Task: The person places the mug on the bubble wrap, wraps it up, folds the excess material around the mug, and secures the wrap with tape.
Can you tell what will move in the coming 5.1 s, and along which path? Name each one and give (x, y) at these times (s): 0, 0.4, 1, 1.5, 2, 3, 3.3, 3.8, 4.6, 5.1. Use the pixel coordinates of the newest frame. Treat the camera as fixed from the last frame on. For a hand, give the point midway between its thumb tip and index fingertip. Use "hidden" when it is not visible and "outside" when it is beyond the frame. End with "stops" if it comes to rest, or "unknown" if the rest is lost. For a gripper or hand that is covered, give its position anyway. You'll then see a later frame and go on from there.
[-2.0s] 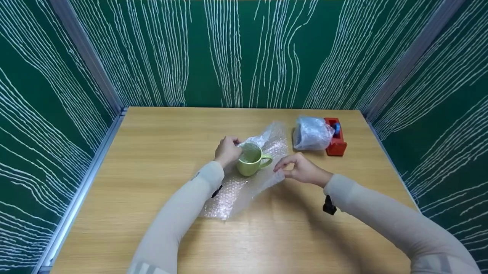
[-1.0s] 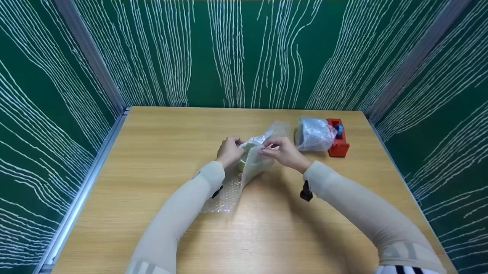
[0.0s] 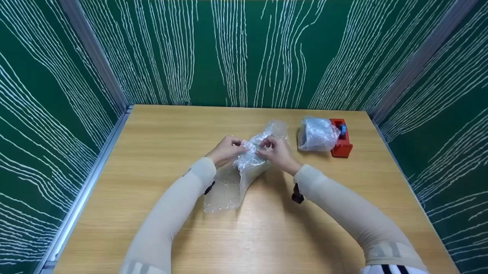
clear bubble wrap sheet: (246, 167) (246, 166) (246, 165) (247, 166) (247, 168) (252, 176) stops
left hand: (257, 148) (257, 147) (258, 147) (260, 152) (262, 149) (266, 149) (266, 150) (266, 150) stops
right hand: (268, 149) (266, 153) (265, 164) (267, 166) (274, 157) (274, 148) (277, 145) (276, 147) (273, 150) (275, 143)

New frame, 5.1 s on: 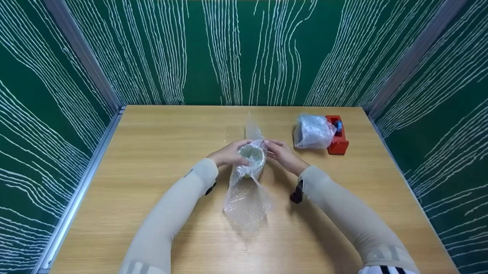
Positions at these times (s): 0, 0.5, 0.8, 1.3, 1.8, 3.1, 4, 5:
left hand: (264, 153) (264, 153) (263, 152) (254, 142) (255, 146) (262, 149) (247, 124) (250, 126)

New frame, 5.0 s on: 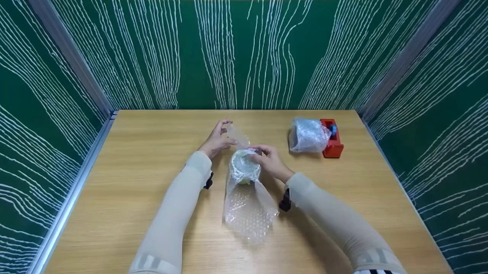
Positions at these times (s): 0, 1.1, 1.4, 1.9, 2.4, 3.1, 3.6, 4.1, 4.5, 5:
left hand: (245, 131) (244, 137) (254, 138) (259, 146) (258, 153) (255, 162) (255, 156) (252, 150) (252, 152) (253, 154)
right hand: (260, 151) (261, 149) (262, 144) (260, 150) (260, 150) (260, 146) (259, 149) (259, 150) (261, 148) (261, 166)

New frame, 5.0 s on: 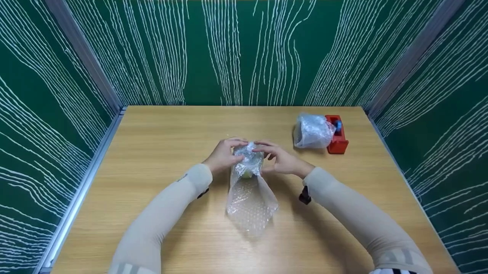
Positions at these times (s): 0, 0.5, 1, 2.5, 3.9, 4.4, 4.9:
clear bubble wrap sheet: (249, 186) (249, 184) (249, 182) (249, 175) (247, 178) stops
right hand: (265, 160) (261, 157) (261, 156) (267, 158) (259, 190) (252, 197) (250, 201)

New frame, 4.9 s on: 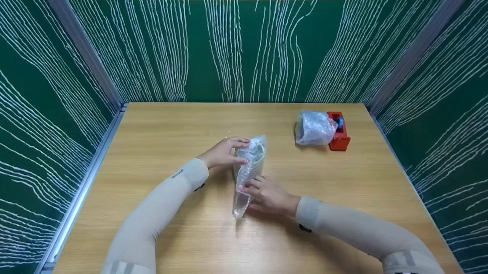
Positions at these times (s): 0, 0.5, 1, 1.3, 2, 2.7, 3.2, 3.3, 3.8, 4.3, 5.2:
clear bubble wrap sheet: (248, 174) (249, 167) (251, 160) stops
right hand: (252, 197) (263, 185) (266, 166) (266, 158) (267, 151) (268, 148) (270, 147) (270, 147) (273, 143) (293, 136) (337, 122)

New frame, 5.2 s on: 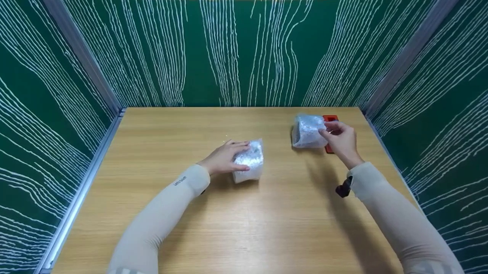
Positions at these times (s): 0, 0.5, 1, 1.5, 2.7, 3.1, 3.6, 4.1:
right hand: (332, 125) (350, 126) (352, 133) (350, 134) (357, 129) (357, 133) (354, 141) (352, 148)

